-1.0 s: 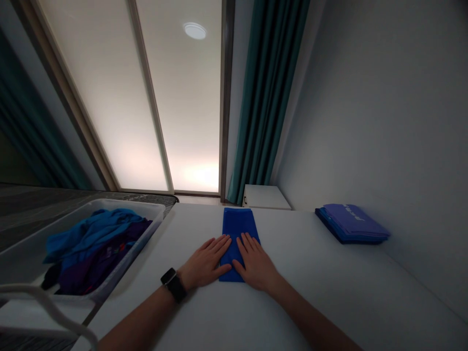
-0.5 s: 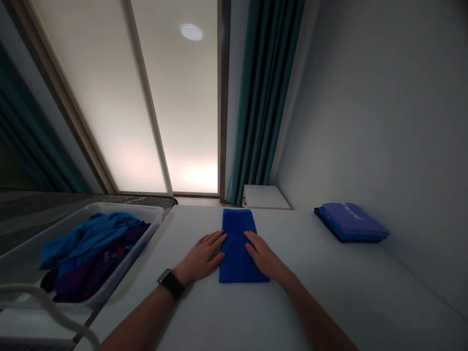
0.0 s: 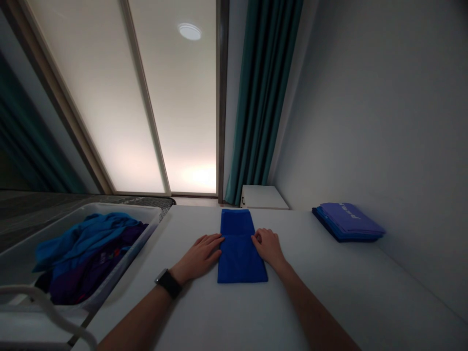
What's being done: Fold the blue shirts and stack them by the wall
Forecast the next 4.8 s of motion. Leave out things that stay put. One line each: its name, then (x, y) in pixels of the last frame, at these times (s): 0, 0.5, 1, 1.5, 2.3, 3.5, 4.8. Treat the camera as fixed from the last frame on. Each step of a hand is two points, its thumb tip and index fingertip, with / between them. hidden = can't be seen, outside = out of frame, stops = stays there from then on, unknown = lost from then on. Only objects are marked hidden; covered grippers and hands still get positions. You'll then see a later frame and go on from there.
blue shirt with printed characters: (239, 246) (240, 246) (238, 246) (239, 247) (239, 246) (240, 263) (245, 277)
left hand: (221, 251)/(226, 239) (219, 249)/(224, 234) (235, 268)/(237, 244) (234, 267)/(236, 246) (236, 278)/(234, 280) (218, 293)/(226, 282) (219, 247)/(223, 242)
right hand: (254, 236)/(255, 240) (257, 235)/(254, 234) (236, 252)/(239, 236) (240, 260)/(237, 255) (240, 280)/(243, 278) (244, 281)/(240, 280) (238, 251)/(239, 252)

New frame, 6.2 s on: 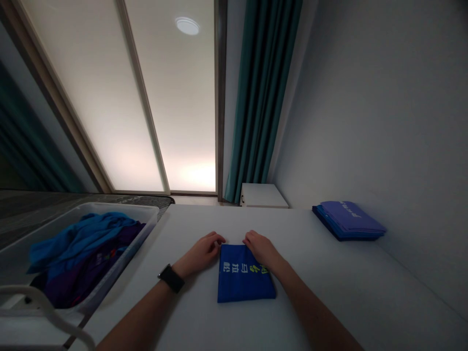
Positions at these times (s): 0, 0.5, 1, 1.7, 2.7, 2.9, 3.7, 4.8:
left hand: (221, 245)/(227, 246) (220, 248)/(224, 250) (217, 248)/(221, 250) (231, 249)/(235, 246) (221, 246)/(224, 248) (221, 245)/(224, 249) (218, 247)/(220, 251) (223, 252)/(226, 251)
right hand: (244, 240)/(246, 244) (245, 238)/(248, 244) (246, 235)/(247, 239) (247, 235)/(252, 245) (248, 243)/(248, 246) (247, 242)/(246, 246) (247, 243)/(249, 248) (259, 243)/(254, 235)

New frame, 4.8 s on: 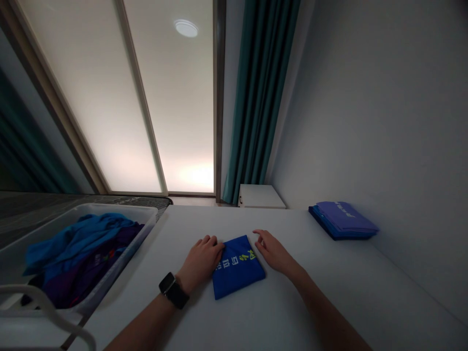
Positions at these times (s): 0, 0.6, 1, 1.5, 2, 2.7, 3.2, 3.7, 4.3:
left hand: (222, 251)/(225, 250) (215, 243)/(214, 250) (216, 233)/(221, 236) (220, 231)/(221, 240) (217, 233)/(216, 241) (218, 236)/(223, 239) (221, 240)/(219, 246) (219, 238)/(218, 244) (213, 234)/(216, 239)
right hand: (257, 243)/(252, 234) (253, 244)/(250, 243) (239, 252)/(236, 238) (251, 239)/(245, 229) (247, 244)/(244, 231) (242, 250)/(235, 240) (231, 272)/(231, 273) (226, 290)/(227, 292) (241, 260)/(231, 254)

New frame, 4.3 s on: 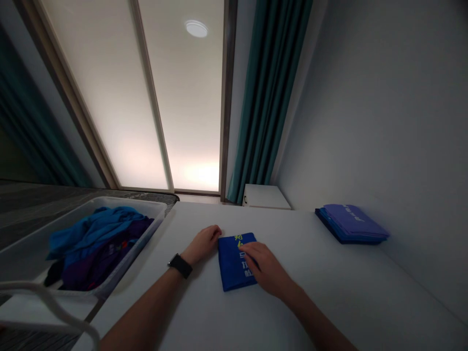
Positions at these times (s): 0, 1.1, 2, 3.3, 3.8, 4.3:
left hand: (219, 231)/(221, 236) (234, 270)/(236, 242) (213, 240)/(218, 231) (226, 231)/(226, 239) (224, 232)/(222, 240) (225, 231)/(222, 241)
right hand: (246, 257)/(237, 251) (241, 257)/(242, 238) (259, 239)/(255, 230) (249, 234)/(248, 239) (248, 233)/(248, 239) (245, 231)/(246, 240)

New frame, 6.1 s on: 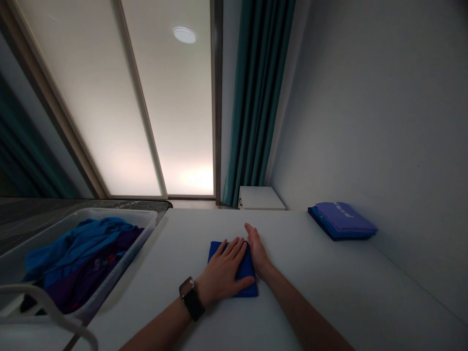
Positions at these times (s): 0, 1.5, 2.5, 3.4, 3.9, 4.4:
left hand: (254, 283)/(250, 245) (224, 269)/(226, 245) (211, 262)/(216, 242) (221, 295)/(221, 296) (208, 299)/(209, 305) (228, 274)/(230, 246)

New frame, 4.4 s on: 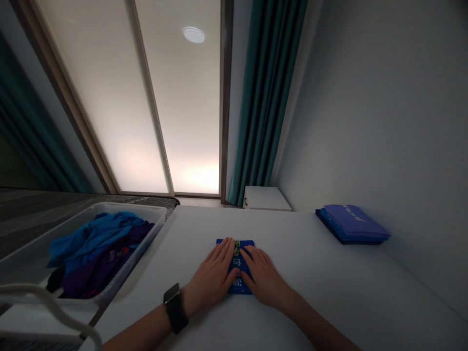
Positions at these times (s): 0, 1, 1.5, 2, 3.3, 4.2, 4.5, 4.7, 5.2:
blue shirt with printed characters: (237, 266) (236, 268) (235, 271) (236, 273) (362, 249) (355, 218) (356, 219) (357, 219) (355, 215)
left hand: (235, 270)/(237, 243) (220, 241)/(220, 245) (221, 245)/(222, 246) (233, 244)/(232, 246) (349, 221)/(345, 227) (342, 200)/(337, 205) (344, 202)/(338, 205) (345, 202)/(339, 203) (340, 200)/(337, 202)
right hand: (244, 272)/(239, 253) (246, 242)/(247, 242) (244, 246)/(246, 245) (248, 252)/(247, 253) (370, 225)/(362, 222) (370, 210)/(363, 204) (383, 226)/(384, 221) (382, 226)/(381, 222) (386, 224)/(376, 220)

